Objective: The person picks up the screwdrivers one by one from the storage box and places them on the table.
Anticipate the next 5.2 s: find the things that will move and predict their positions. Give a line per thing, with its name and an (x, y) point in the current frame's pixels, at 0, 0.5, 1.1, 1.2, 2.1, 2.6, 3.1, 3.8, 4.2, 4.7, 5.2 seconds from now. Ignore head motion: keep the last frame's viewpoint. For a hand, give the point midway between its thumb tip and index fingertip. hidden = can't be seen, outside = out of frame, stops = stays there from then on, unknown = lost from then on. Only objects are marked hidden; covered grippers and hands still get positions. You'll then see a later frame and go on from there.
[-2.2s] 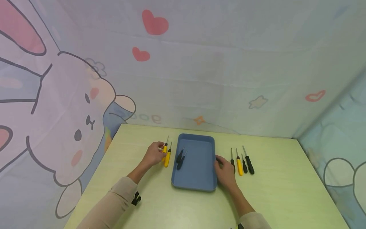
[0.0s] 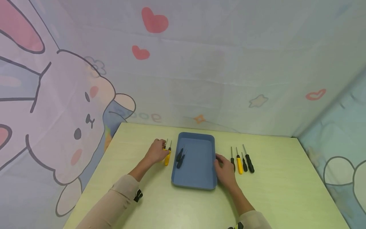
small black screwdriver: (180, 155) (180, 155) hidden hidden hidden hidden hidden hidden (185, 145) (188, 144) (188, 144)
left hand: (167, 145) (177, 142) (182, 144) (183, 144) (182, 148) (183, 150) (184, 152) (183, 151) (182, 148) (186, 145) (187, 142)

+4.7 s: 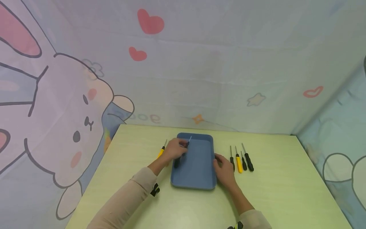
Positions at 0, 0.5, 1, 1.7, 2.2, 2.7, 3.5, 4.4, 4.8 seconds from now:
small black screwdriver: (187, 144) (187, 144) (185, 142) (174, 142) (165, 143) (159, 144) (155, 150) stops
left hand: (185, 145) (187, 142) (183, 140) (174, 140) (165, 141) (160, 142) (155, 148) (155, 149) (159, 144)

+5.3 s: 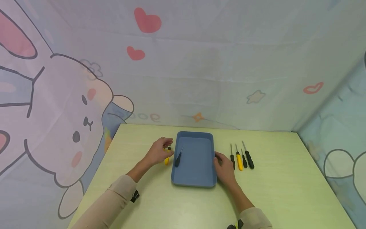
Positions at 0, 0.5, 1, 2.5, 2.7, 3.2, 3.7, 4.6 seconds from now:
small black screwdriver: (178, 159) (178, 159) (178, 159) hidden hidden hidden (189, 147) (181, 140)
left hand: (173, 144) (181, 148) (182, 150) (182, 156) (182, 156) (182, 154) (187, 147) (180, 137)

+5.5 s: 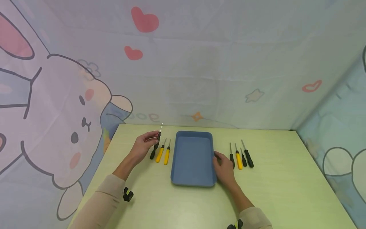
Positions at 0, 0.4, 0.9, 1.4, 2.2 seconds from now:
small black screwdriver: (158, 138) (153, 139) (149, 143) (146, 147) (147, 148)
left hand: (159, 135) (154, 136) (150, 139) (148, 142) (148, 147)

